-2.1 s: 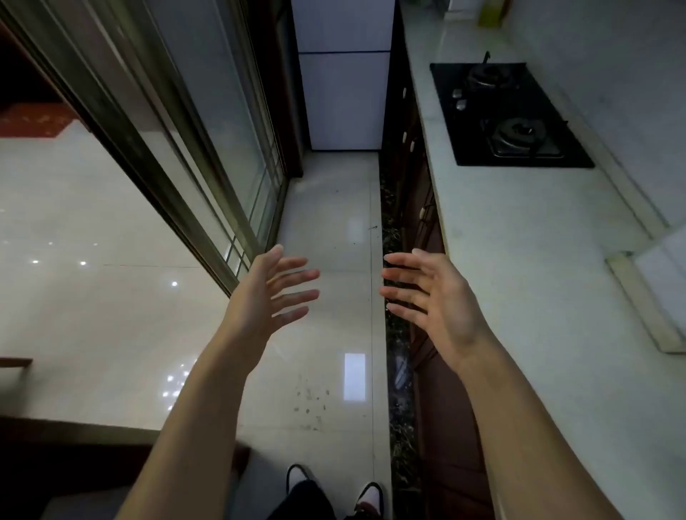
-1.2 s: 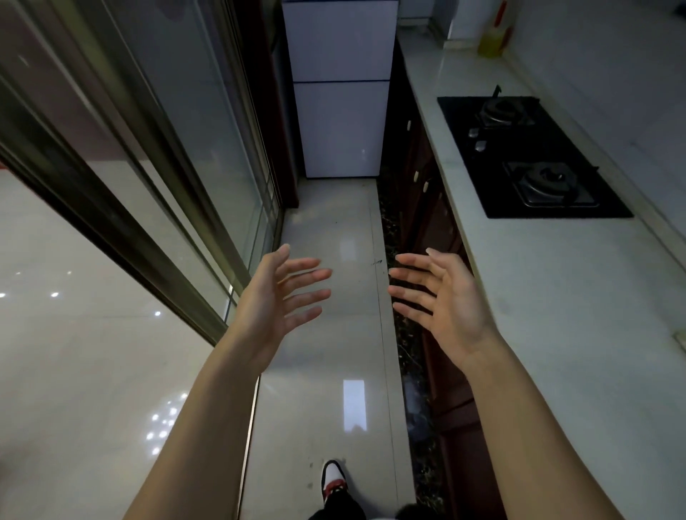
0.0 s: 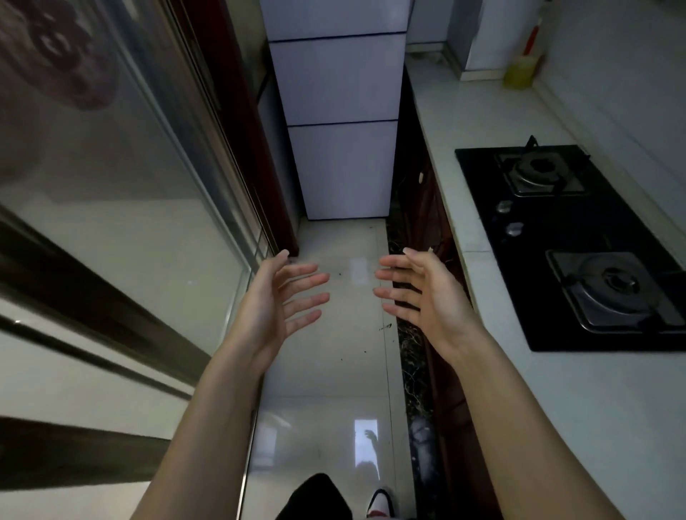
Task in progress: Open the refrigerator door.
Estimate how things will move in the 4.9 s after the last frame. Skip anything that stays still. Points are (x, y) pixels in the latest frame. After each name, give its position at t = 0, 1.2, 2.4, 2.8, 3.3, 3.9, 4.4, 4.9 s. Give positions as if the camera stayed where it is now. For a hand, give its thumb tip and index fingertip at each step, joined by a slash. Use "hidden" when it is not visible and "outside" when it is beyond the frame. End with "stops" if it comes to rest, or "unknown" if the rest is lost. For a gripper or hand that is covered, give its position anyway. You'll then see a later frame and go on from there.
left hand: (287, 254)/(317, 271) (261, 112)/(282, 129) (303, 54)/(317, 68) (294, 25)/(307, 37) (291, 28)/(304, 38) outside outside outside
right hand: (404, 254)/(380, 265) (342, 110)/(324, 130) (359, 52)/(345, 70) (340, 22)/(330, 39) (334, 26)/(326, 40) outside outside outside

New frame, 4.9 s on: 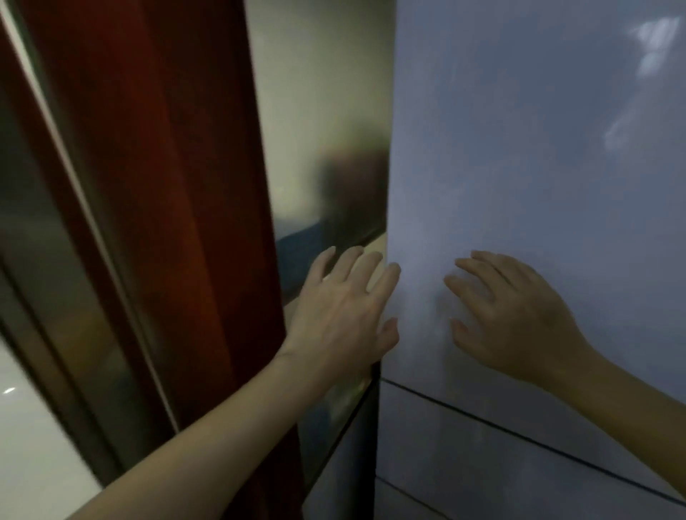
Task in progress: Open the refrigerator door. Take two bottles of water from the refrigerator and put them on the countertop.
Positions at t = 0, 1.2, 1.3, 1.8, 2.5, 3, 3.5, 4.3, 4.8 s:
white upper refrigerator door: (547, 204) (535, 200) (538, 203) (559, 203) outside outside hidden outside outside
left hand: (395, 320)/(389, 269) (341, 316)/(330, 266) (340, 316)/(332, 266) (347, 322)/(355, 271) outside/(293, 421) outside outside (545, 344)/(515, 268) (559, 263)/(529, 220)
right hand: (459, 313)/(462, 278) (388, 294)/(406, 279) (386, 295)/(406, 281) (371, 311)/(365, 283) (366, 493)/(375, 447) outside unknown

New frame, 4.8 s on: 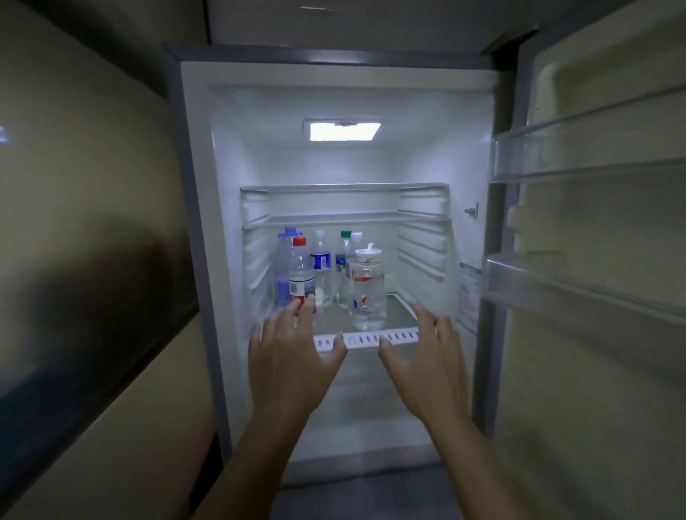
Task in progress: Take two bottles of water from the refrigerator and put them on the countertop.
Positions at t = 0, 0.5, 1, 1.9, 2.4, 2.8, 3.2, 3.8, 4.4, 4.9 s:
red-capped water bottle with red label: (301, 281) (301, 281) (303, 283) (310, 289) (314, 298) (314, 331) (311, 364) (297, 508) outside hidden
wide clear bottle with white lid: (368, 289) (368, 289) (367, 287) (368, 289) (375, 300) (381, 326) (390, 358) (446, 492) hidden hidden
left hand: (343, 339)/(312, 302) (330, 292)/(304, 271) (314, 264)/(286, 255) (321, 261)/(306, 263) (333, 265)/(312, 264) (342, 289)/(313, 287) (339, 318)/(309, 313) (347, 449)/(303, 419) outside unknown
right hand: (380, 343)/(412, 300) (370, 304)/(396, 275) (355, 280)/(389, 258) (345, 279)/(371, 267) (349, 288)/(377, 271) (355, 311)/(384, 293) (359, 339)/(393, 311) (390, 459)/(452, 408) unknown

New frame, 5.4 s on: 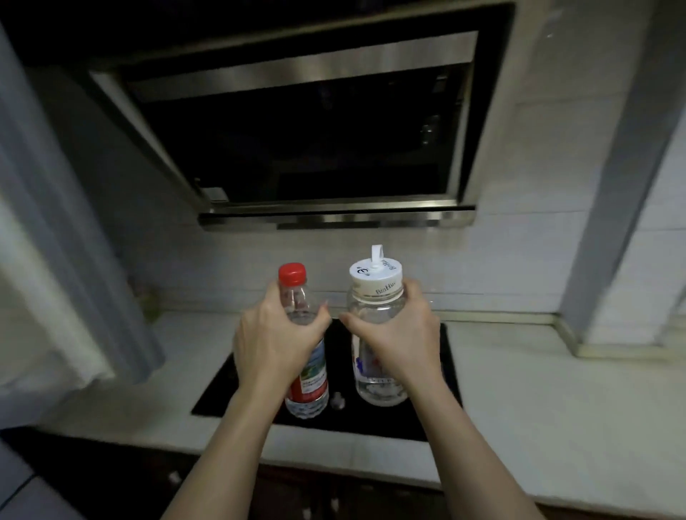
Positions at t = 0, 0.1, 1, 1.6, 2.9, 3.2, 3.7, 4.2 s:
red-capped water bottle with red label: (301, 342) (360, 337) outside outside outside outside outside outside
wide clear bottle with white lid: (378, 332) (440, 338) outside outside outside outside outside outside
left hand: (326, 302)/(300, 304) (382, 301)/(355, 302) outside/(670, 288) outside/(682, 284) outside/(678, 319) outside/(678, 322) outside/(679, 313) outside
right hand: (341, 318)/(382, 289) (394, 323)/(437, 294) outside outside outside outside outside outside

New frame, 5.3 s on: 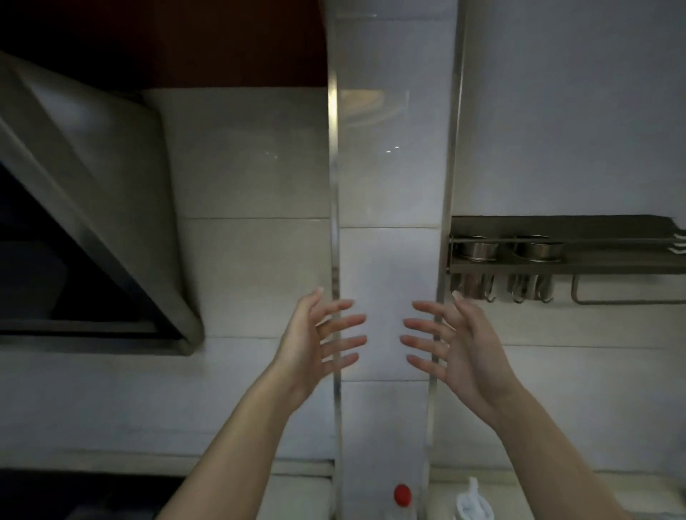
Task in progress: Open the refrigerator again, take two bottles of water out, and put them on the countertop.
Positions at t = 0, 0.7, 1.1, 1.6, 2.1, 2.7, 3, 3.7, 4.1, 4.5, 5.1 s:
left hand: (320, 293)/(351, 309) (42, 417)/(111, 411) unknown
right hand: (452, 296)/(416, 307) (245, 357)/(209, 371) outside unknown

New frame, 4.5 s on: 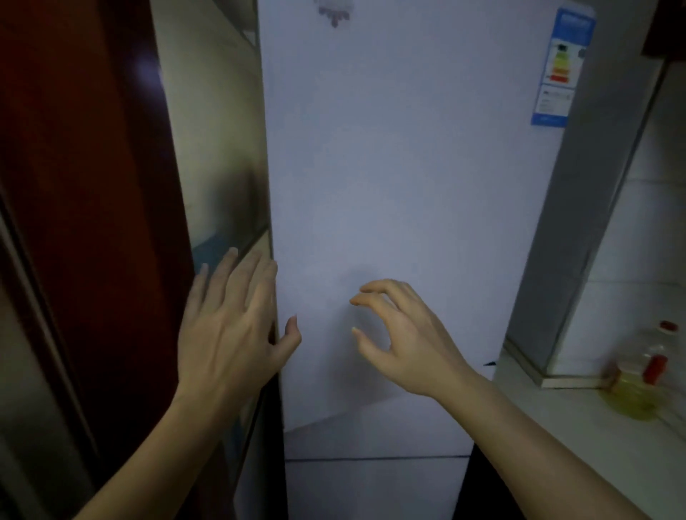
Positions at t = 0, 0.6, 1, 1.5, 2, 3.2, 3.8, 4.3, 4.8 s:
white upper refrigerator door: (407, 193) (428, 195) (437, 202) (454, 219) (477, 237) (613, 234) (613, 234) (613, 234) hidden
left hand: (285, 318)/(260, 268) (260, 329)/(253, 263) (264, 337)/(254, 274) (308, 366)/(295, 292) (426, 436)/(398, 342) (387, 308)/(363, 270) (377, 254)/(363, 229) (369, 221)/(356, 207) (354, 190)/(329, 179)
right hand: (357, 330)/(357, 306) (300, 349)/(286, 324) (321, 373)/(298, 341) (393, 449)/(366, 405) outside (438, 335)/(446, 300) (392, 266)/(399, 246) (385, 226)/(392, 208) (386, 202)/(402, 193)

